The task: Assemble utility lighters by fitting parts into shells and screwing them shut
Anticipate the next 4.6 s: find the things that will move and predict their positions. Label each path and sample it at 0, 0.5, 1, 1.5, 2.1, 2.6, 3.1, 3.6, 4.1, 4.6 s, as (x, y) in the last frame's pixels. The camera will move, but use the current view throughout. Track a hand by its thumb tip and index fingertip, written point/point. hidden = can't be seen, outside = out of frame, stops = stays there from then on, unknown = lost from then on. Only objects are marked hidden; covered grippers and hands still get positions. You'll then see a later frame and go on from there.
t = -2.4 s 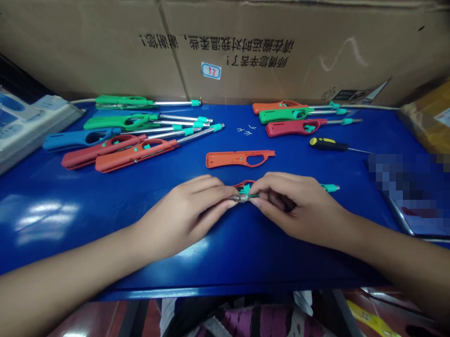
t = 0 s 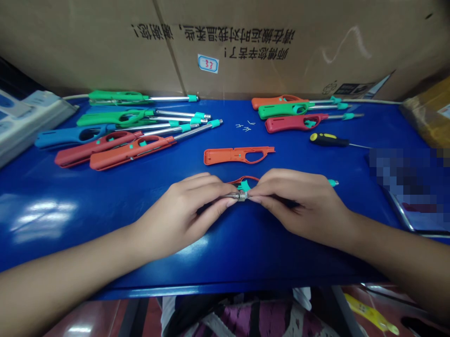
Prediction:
clear lighter gas cartridge with metal valve: (236, 196) (237, 199) (237, 197) (237, 198) (238, 199) (235, 197) (234, 198) (234, 200) (225, 196) (217, 192)
left hand: (231, 204)/(240, 197) (234, 207)/(244, 199) (231, 206)/(241, 196) (233, 207)/(243, 197) (231, 207)/(244, 199) (231, 203)/(245, 192) (231, 204)/(243, 199) (232, 206)/(245, 199) (228, 201)/(236, 194) (221, 196)/(229, 189)
right hand: (259, 196)/(248, 202) (262, 199)/(249, 204) (256, 204)/(248, 197) (255, 205)/(251, 202) (262, 201)/(252, 211) (255, 202)/(248, 198) (254, 199)/(252, 207) (254, 198)/(252, 207) (257, 191)/(253, 198) (261, 184)/(252, 182)

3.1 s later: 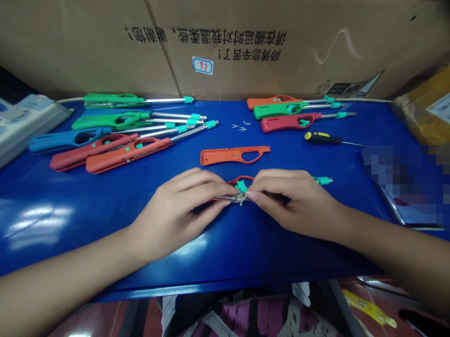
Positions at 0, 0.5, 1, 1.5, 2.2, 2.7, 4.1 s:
clear lighter gas cartridge with metal valve: (231, 198) (230, 199) (222, 196) (214, 192) (217, 190) (221, 188) hidden
left hand: (228, 203)/(239, 198) (229, 205)/(241, 198) (224, 201)/(233, 193) (218, 196)/(226, 189) (218, 191)/(225, 186) (220, 192)/(225, 188) (219, 197)/(234, 187)
right hand: (250, 198)/(248, 206) (250, 197)/(249, 206) (253, 190)/(250, 197) (256, 183)/(248, 181) (248, 200)/(232, 182) (247, 208)/(227, 188) (249, 211)/(239, 167)

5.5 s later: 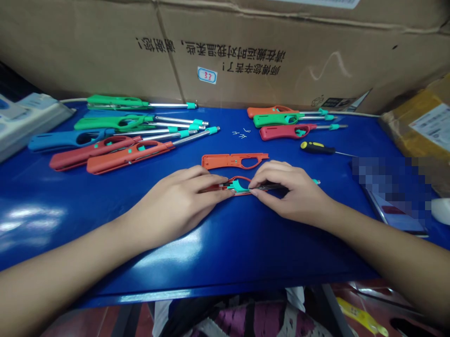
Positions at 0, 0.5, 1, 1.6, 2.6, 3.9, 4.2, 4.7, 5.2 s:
orange lighter shell half: (234, 161) (234, 161) (234, 161) (234, 161) (234, 161) (234, 161) (234, 161) (234, 164) (252, 157)
left hand: (221, 203)/(236, 194) (220, 203)/(236, 193) (220, 204)/(236, 193) (220, 205)/(235, 194) (221, 204)/(233, 196) (222, 205)/(234, 196) (220, 196)/(231, 179) (205, 170)/(213, 168) (212, 209)/(221, 177)
right hand: (255, 190)/(253, 192) (254, 192)/(250, 190) (251, 192)/(250, 193) (255, 190)/(250, 192) (252, 206)/(244, 203) (267, 192)/(265, 199) (269, 185)/(264, 190) (269, 173)/(258, 171) (274, 161)/(277, 161)

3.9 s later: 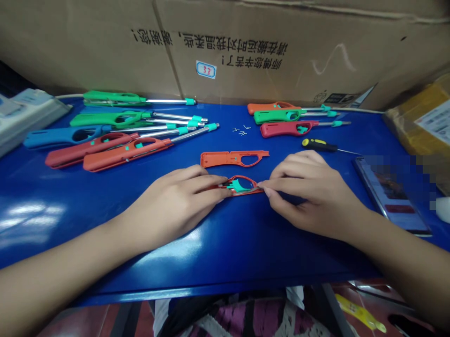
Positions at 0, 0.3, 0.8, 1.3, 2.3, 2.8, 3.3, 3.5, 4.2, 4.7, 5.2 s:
orange lighter shell half: (233, 159) (233, 159) (233, 161) (252, 154) (238, 174) (236, 176) stops
left hand: (221, 203)/(233, 194) (218, 194)/(231, 177) (204, 167)/(212, 165) (211, 207)/(220, 175) (219, 191)/(230, 164) (211, 190)/(218, 174) (216, 197)/(220, 179) (217, 198)/(221, 180) (219, 195)/(222, 177) stops
right hand: (267, 190)/(265, 197) (270, 183)/(264, 188) (269, 171)/(258, 169) (275, 158)/(278, 159) (266, 165)/(255, 157) (270, 181)/(265, 176) (272, 184)/(272, 181) (274, 185)/(273, 182) (273, 183)/(273, 180) (272, 184)/(271, 182) (266, 184)/(272, 180)

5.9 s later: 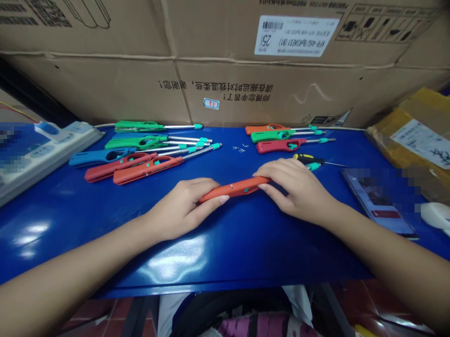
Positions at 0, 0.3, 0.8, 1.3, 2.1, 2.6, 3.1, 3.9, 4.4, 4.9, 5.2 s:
orange utility lighter body with metal nozzle: (241, 189) (239, 195) (242, 198) (243, 199) (238, 179) (242, 178) (246, 188) (244, 187) (243, 189) (243, 188) (244, 185)
orange lighter shell half: (236, 187) (234, 192) (237, 196) (239, 197) (233, 176) (237, 175) (241, 186) (239, 185) (239, 188) (239, 187) (238, 183)
left hand: (228, 198)/(220, 206) (227, 184)/(235, 196) (230, 207)/(240, 196) (234, 208)/(243, 196) (219, 180)/(221, 169) (220, 188)/(222, 175) (226, 206)/(232, 186) (227, 195)/(228, 184) (229, 197)/(233, 188) (232, 194)/(232, 185) (228, 187)/(227, 183)
right hand: (260, 187)/(256, 179) (254, 201)/(243, 187) (252, 201)/(243, 192) (247, 203)/(240, 192) (256, 187)/(253, 180) (260, 181)/(262, 180) (269, 180)/(268, 180) (256, 188)/(254, 184) (253, 190)/(252, 190) (251, 186)/(250, 183) (301, 159)/(304, 151)

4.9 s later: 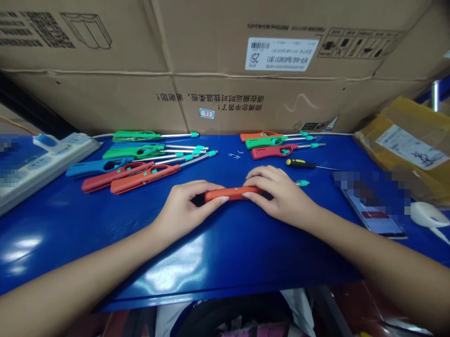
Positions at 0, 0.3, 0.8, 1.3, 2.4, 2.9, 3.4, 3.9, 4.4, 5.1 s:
orange utility lighter body with metal nozzle: (238, 194) (239, 191) (239, 197) (246, 202) (252, 204) stops
orange lighter shell half: (234, 193) (233, 190) (233, 197) (240, 202) (247, 203) stops
black and yellow screwdriver: (303, 165) (295, 162) (297, 153) (276, 155) (293, 150) (273, 158) (267, 164) (264, 167) (260, 171) (265, 167)
small silver screw: hidden hidden hidden hidden (241, 162) (220, 196) (217, 198) (218, 201) (218, 197) (221, 205)
left hand: (227, 200)/(228, 192) (223, 194)/(223, 189) (221, 208)/(222, 199) (219, 218)/(228, 203) (225, 219)/(233, 200) (228, 212)/(230, 194) (223, 204)/(227, 202) (223, 206)/(229, 206) (220, 203)/(224, 201) (234, 229)/(234, 201)
right hand: (246, 192)/(245, 189) (293, 164)/(296, 156) (299, 161)/(292, 155) (270, 159)/(273, 151) (299, 145)/(303, 142) (285, 144)/(285, 143) (280, 151)/(275, 157) (277, 153)/(274, 159) (268, 165)/(271, 160) (262, 158)/(265, 152)

